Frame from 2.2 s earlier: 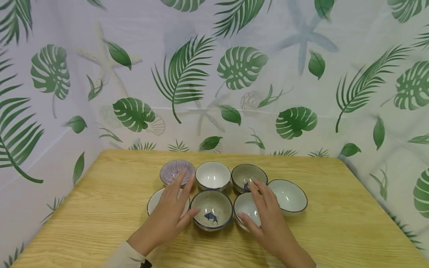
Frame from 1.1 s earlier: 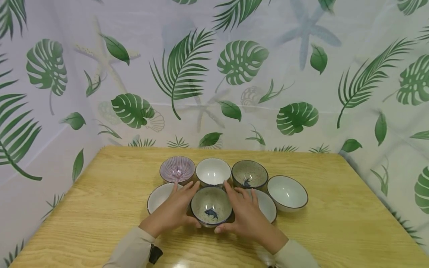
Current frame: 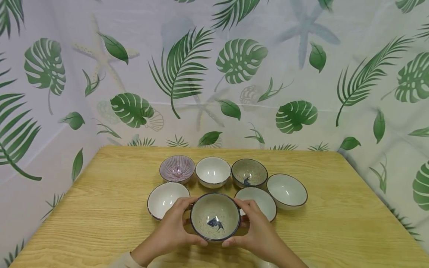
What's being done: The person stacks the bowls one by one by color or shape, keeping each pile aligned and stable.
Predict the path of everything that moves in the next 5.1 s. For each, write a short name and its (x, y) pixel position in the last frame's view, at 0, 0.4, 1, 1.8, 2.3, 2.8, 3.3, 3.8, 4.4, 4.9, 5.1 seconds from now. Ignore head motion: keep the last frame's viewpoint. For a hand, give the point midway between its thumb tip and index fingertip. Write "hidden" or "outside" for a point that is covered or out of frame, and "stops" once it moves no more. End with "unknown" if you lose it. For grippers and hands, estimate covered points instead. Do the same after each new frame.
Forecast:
gray-green bowl with blue fish: (215, 217) (213, 228) (215, 231) stops
left hand: (212, 211) (210, 221) (212, 223) (212, 222) (213, 208) (211, 174) (226, 170) (231, 173) unknown
right hand: (233, 212) (230, 221) (230, 225) (237, 224) (242, 217) (271, 171) (285, 156) (272, 157) (264, 160) (267, 170) (267, 170)

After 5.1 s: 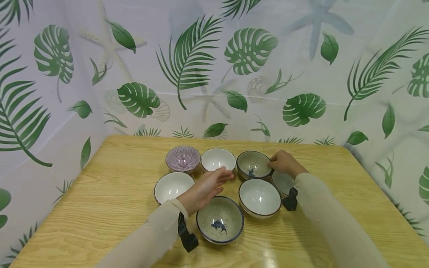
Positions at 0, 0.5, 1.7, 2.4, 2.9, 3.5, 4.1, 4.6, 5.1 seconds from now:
gray-green bowl with blue fish: (254, 165) (254, 163) (237, 164) (227, 174) (227, 177) (228, 181) (232, 181) (231, 186) (228, 199)
right hand: (273, 164) (274, 162) (258, 159) (249, 167) (245, 176) (243, 180) (248, 179) (249, 184) (244, 195)

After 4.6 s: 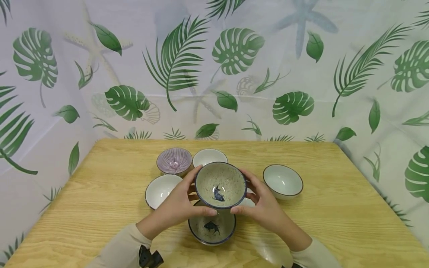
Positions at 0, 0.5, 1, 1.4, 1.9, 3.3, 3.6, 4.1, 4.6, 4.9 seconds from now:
gray-green bowl with blue fish: (221, 186) (218, 199) (212, 209) (213, 215) (212, 216) stops
left hand: (217, 181) (216, 195) (211, 202) (211, 208) (210, 210) (208, 209) (195, 177) (152, 161) (162, 178) (164, 183)
right hand: (239, 183) (235, 195) (229, 204) (229, 209) (229, 211) (233, 198) (235, 181) (210, 158) (202, 159) unknown

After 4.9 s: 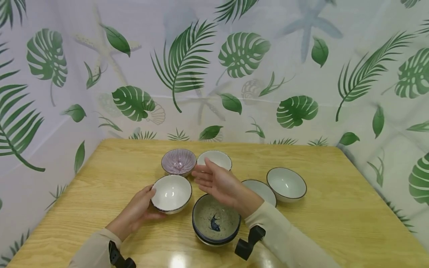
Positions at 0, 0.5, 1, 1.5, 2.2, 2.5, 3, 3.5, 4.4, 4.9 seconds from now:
white bowl with speckled blue rim: (171, 194) (172, 194) (169, 194) (170, 185) (182, 184) (185, 185) (195, 179) (206, 182) (217, 195) (218, 206)
left hand: (168, 183) (169, 184) (167, 183) (167, 173) (178, 172) (182, 173) (186, 167) (197, 181) (207, 188) (210, 199)

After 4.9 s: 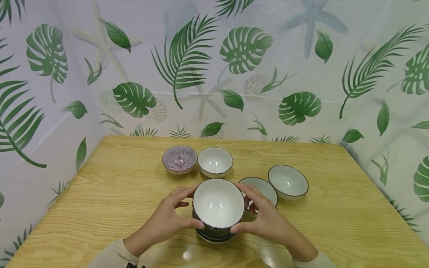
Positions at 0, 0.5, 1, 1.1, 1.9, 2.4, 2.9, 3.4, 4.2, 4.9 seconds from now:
left hand: (211, 197) (211, 201) (209, 204) (209, 203) (210, 204) (209, 204) (196, 174) (205, 170) (214, 164) (215, 166)
right hand: (236, 199) (236, 203) (235, 205) (235, 205) (236, 204) (239, 191) (240, 177) (252, 156) (255, 159) (256, 164)

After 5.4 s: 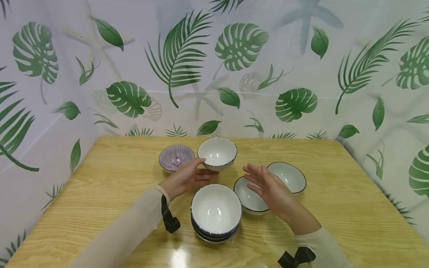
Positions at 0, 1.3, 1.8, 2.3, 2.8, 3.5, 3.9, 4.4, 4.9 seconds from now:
white bowl with speckled blue rim: (217, 153) (216, 151) (223, 159) (228, 164) (230, 166) (227, 175) (224, 188) (219, 198) (217, 203)
left hand: (214, 157) (209, 154) (214, 159) (218, 164) (217, 167) (216, 171) (216, 179) (212, 190) (211, 195)
right hand: (256, 162) (254, 157) (252, 160) (245, 168) (247, 168) (246, 174) (243, 183) (238, 192) (236, 196)

